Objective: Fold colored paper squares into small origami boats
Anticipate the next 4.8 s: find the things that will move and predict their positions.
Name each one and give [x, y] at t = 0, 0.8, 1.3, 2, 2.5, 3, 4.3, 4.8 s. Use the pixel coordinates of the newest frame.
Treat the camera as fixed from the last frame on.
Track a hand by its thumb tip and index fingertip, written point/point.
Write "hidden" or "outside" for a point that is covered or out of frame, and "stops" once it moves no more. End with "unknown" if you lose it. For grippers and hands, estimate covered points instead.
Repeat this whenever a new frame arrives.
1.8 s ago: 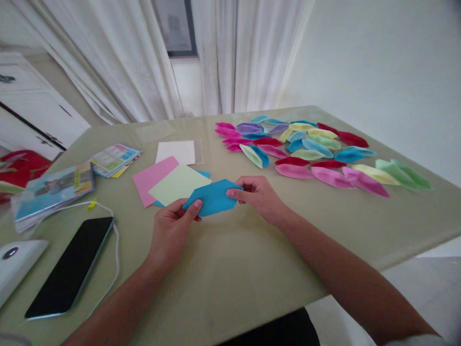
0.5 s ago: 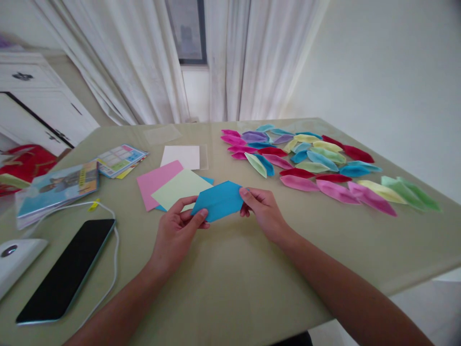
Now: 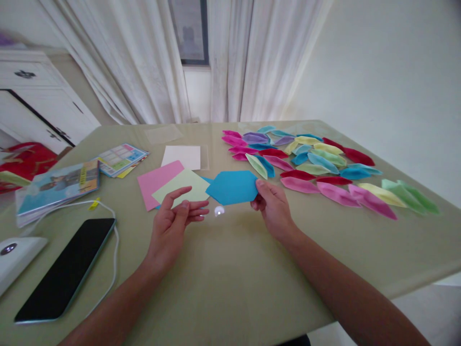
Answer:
blue folded origami paper: [233, 187] [219, 199] [220, 198] [214, 197] [215, 200] [218, 203] stops
left hand: [193, 199]/[191, 189] [199, 206]/[198, 193] [206, 212]/[206, 205] [200, 208]/[200, 205] [199, 207]/[200, 209] [203, 209]/[202, 210] [205, 219]/[212, 215] [212, 219]/[213, 212]
right hand: [255, 179]/[253, 200] [238, 195]/[240, 190] [238, 194]/[244, 190] [234, 201]/[231, 202] [233, 204]/[231, 206] [234, 201]/[238, 211] [236, 215]/[229, 211] [237, 211]/[232, 207]

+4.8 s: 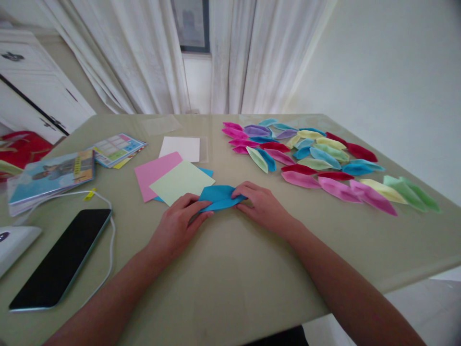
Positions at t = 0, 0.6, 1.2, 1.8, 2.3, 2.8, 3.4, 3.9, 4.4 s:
left hand: [211, 211]/[212, 204] [205, 208]/[211, 204] [204, 209]/[209, 207] [203, 212]/[212, 210] [211, 215]/[215, 213] [205, 212]/[211, 211] [207, 206]/[207, 211] [205, 203]/[203, 201] [202, 200]/[200, 199]
right hand: [236, 205]/[232, 200] [235, 206]/[228, 200] [236, 207]/[230, 200] [235, 207]/[228, 206] [237, 206]/[231, 206] [234, 205]/[230, 205] [236, 197]/[236, 204] [239, 198]/[244, 188] [238, 194]/[236, 196]

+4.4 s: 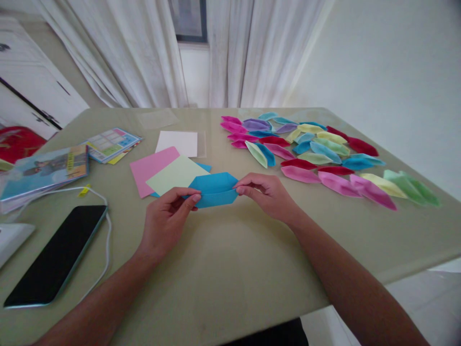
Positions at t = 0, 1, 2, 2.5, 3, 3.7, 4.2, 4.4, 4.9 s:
left hand: [199, 195]/[198, 194] [197, 195]/[200, 194] [202, 199]/[199, 194] [199, 195]/[192, 176] [203, 195]/[200, 193] [203, 194]/[197, 189] [212, 204]/[205, 196] [213, 204]/[207, 195] [213, 205]/[209, 201]
right hand: [236, 189]/[234, 191] [242, 182]/[240, 180] [241, 186]/[237, 181] [241, 181]/[239, 175] [237, 182]/[236, 177] [243, 174]/[236, 170] [237, 181]/[231, 170] [233, 188]/[229, 171] [232, 186]/[237, 171]

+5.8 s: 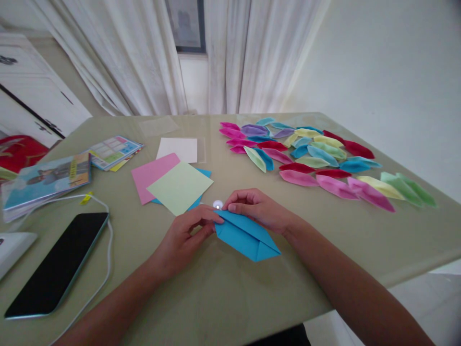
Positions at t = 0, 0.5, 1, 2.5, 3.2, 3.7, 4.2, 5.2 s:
blue folded origami paper: [246, 235] [229, 202] [224, 198] [220, 208] [222, 208] [221, 206] [218, 206] [217, 204]
left hand: [215, 223]/[223, 222] [209, 212]/[214, 205] [204, 207]/[208, 199] [210, 215]/[212, 205] [209, 214]/[213, 212] [207, 208]/[210, 212] [205, 209]/[209, 209] [206, 209]/[207, 206]
right hand: [227, 209]/[225, 211] [239, 195]/[239, 189] [235, 199]/[233, 187] [239, 199]/[232, 207] [227, 219]/[228, 210] [233, 215]/[227, 210] [233, 208]/[225, 208] [230, 201]/[227, 204]

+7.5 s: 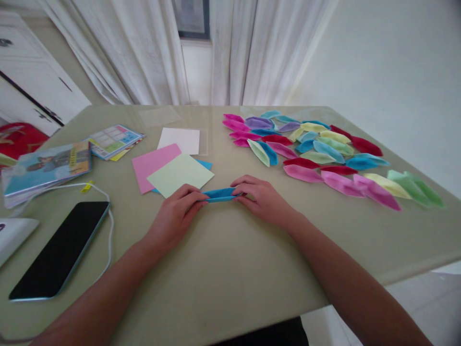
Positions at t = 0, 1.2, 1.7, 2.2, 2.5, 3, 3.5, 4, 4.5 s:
blue folded origami paper: [220, 195] [223, 197] [225, 202] [226, 220] [228, 211] [238, 215] [238, 213] [238, 194] [229, 199]
left hand: [206, 201]/[210, 199] [208, 198]/[205, 194] [217, 209]/[217, 209] [232, 225]/[238, 237] [228, 219]/[228, 242] [235, 223]/[246, 247] [231, 223]/[246, 243] [218, 209]/[221, 192] [218, 213]/[216, 197]
right hand: [234, 197]/[232, 198] [239, 187]/[237, 183] [232, 193]/[233, 202] [227, 201]/[222, 214] [221, 208]/[217, 210] [230, 196]/[232, 211] [233, 191]/[228, 213] [249, 173]/[233, 190] [244, 178]/[242, 184]

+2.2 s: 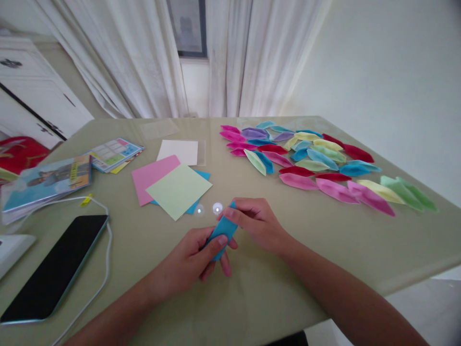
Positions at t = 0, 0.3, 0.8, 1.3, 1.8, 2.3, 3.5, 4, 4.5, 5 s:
blue folded origami paper: [224, 231] [225, 221] [235, 225] [236, 223] [235, 204] [227, 209] [210, 199] [209, 195] [218, 211] [226, 228]
left hand: [229, 236]/[236, 248] [226, 230]/[226, 254] [233, 233]/[244, 258] [229, 234]/[244, 254] [216, 220]/[219, 202] [216, 224]/[214, 207] [186, 202]/[194, 196] [176, 195]/[186, 189] [184, 201]/[191, 194] [203, 226]/[199, 221]
right hand: [224, 212]/[220, 225] [218, 219]/[215, 221] [227, 206]/[229, 221] [230, 201]/[226, 223] [245, 183]/[230, 200] [240, 189]/[238, 194] [232, 192]/[223, 187] [235, 190]/[225, 184] [241, 203]/[234, 199] [245, 223]/[245, 221]

